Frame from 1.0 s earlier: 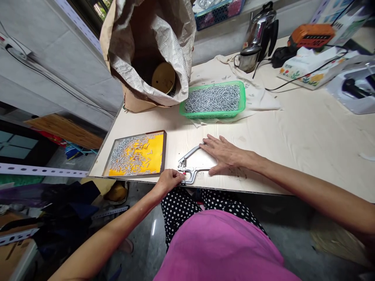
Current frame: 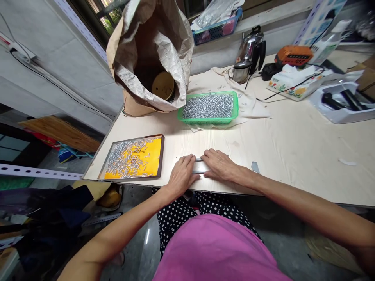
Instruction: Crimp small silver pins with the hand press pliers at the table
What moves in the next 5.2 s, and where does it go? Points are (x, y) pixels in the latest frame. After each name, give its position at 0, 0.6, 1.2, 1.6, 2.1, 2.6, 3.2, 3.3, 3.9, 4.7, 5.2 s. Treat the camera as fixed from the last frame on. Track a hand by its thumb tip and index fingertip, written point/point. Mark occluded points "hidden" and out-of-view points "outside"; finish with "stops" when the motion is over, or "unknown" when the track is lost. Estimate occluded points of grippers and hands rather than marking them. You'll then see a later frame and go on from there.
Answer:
silver hand press pliers: (198, 165) (200, 166) (185, 169) (188, 162) (181, 176) (183, 175) (186, 172) stops
left hand: (198, 175)/(198, 161) (202, 171)/(199, 170) (215, 191)/(213, 173) (218, 196)/(212, 179) (215, 197)/(210, 179) (144, 160)/(146, 162) (174, 175)/(174, 176) (182, 177)/(179, 181) (185, 179)/(178, 184) stops
right hand: (205, 173)/(205, 164) (203, 170)/(205, 169) (202, 154)/(202, 153) (181, 179)/(182, 179) (168, 171)/(169, 174) (196, 140)/(193, 134) (201, 174)/(201, 176) (201, 174)/(202, 176) (202, 173)/(202, 176) (201, 179)/(195, 153) (202, 175)/(199, 158)

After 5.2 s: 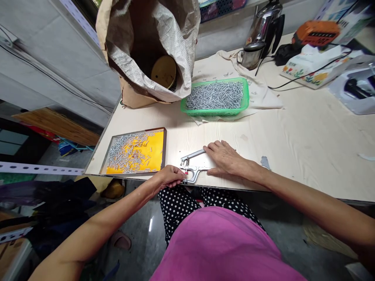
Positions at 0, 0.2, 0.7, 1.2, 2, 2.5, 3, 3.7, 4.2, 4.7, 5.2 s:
silver hand press pliers: (192, 167) (193, 167) (206, 161) (211, 162) (204, 158) (205, 161) (204, 161) (200, 163) (201, 162) (203, 164) (203, 164)
left hand: (191, 176)/(183, 179) (187, 176)/(182, 181) (203, 171)/(205, 156) (210, 168)/(208, 161) (211, 159)/(205, 156) (213, 159)/(205, 156) (212, 160)/(205, 155) (208, 162)/(206, 154) (212, 162)/(206, 152) (209, 164)/(207, 155) (206, 164)/(206, 161)
right hand: (207, 170)/(204, 153) (207, 169)/(208, 159) (210, 172)/(207, 158) (216, 167)/(217, 162) (233, 166)/(233, 150) (326, 208)/(316, 202) (292, 215)/(282, 214) (294, 201)/(281, 188) outside (267, 198)/(259, 184) (211, 161)/(210, 159)

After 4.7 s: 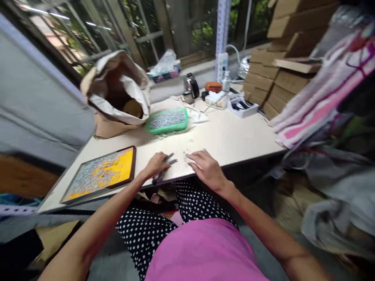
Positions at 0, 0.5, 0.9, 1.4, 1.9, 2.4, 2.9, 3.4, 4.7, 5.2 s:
silver hand press pliers: (164, 165) (165, 165) (158, 166) (153, 171) (164, 160) (164, 158) (165, 161) (154, 169) stops
left hand: (169, 164)/(168, 159) (167, 164)/(167, 164) (153, 163)/(153, 155) (140, 174)/(143, 178) (148, 166)/(151, 170) (144, 144)/(147, 145) (109, 151)/(113, 151) (119, 168)/(119, 170) (150, 173)/(146, 178) (151, 176)/(147, 180)
right hand: (192, 163)/(186, 156) (170, 162)/(170, 161) (170, 164)/(166, 159) (163, 166)/(161, 168) (174, 158)/(172, 159) (175, 157)/(171, 158) (174, 161)/(171, 161) (163, 167)/(160, 168) stops

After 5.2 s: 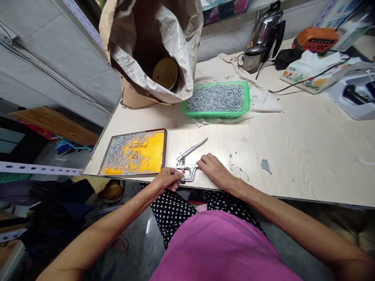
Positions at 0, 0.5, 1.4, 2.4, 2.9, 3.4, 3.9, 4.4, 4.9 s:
silver hand press pliers: (187, 165) (189, 167) (198, 163) (202, 162) (188, 170) (186, 163) (183, 167) (184, 162) (183, 164)
left hand: (185, 175)/(181, 180) (190, 177)/(180, 182) (199, 173)/(198, 159) (207, 171)/(205, 161) (143, 164)/(144, 167) (147, 166)/(149, 166) (165, 180)/(168, 181) (170, 181)/(172, 181) (177, 185)/(179, 186)
right hand: (200, 167)/(199, 168) (203, 175)/(195, 149) (203, 171)/(201, 156) (205, 170)/(205, 161) (198, 172)/(193, 167) (180, 181)/(182, 182) (178, 174)/(174, 174) (170, 175)/(173, 174) (170, 168)/(169, 168)

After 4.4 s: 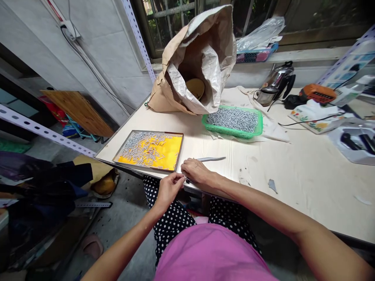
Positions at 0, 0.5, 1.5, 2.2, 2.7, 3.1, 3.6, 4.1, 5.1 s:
silver hand press pliers: (198, 165) (196, 167) (206, 170) (208, 170) (208, 171) (212, 175) stops
left hand: (185, 178)/(186, 179) (189, 184)/(191, 185) (202, 175)/(198, 180) (203, 178)/(199, 184) (204, 181)/(199, 187) (206, 182)/(201, 185) (209, 183)/(202, 185) (205, 181)/(202, 185) (217, 195)/(221, 195)
right hand: (183, 174)/(185, 175) (183, 169)/(181, 168) (220, 174)/(216, 173) (222, 173)/(220, 177) (221, 157)/(219, 159) (230, 163)/(228, 165) (233, 165)/(231, 167) (231, 161)/(229, 164) (227, 159)/(226, 158)

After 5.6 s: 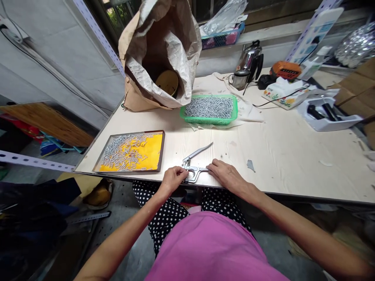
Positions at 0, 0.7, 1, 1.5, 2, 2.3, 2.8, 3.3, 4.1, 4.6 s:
silver hand press pliers: (195, 167) (194, 167) (194, 167) (195, 167) (206, 163) (205, 164) (195, 161) (187, 162) (190, 157) (191, 158)
left hand: (188, 172)/(186, 176) (189, 176)/(184, 180) (188, 176)/(184, 180) (187, 174)/(183, 180) (205, 173)/(205, 155) (205, 169)/(202, 163) (207, 177)/(208, 164) (206, 180)/(206, 170) (187, 175)/(190, 169) (159, 165)/(161, 164)
right hand: (210, 171)/(209, 173) (208, 174)/(207, 167) (207, 176)/(200, 149) (206, 172)/(204, 158) (211, 175)/(208, 157) (210, 169)/(210, 166) (209, 164)/(208, 155) (203, 150)/(202, 149) (186, 163)/(186, 163) (180, 155)/(181, 156)

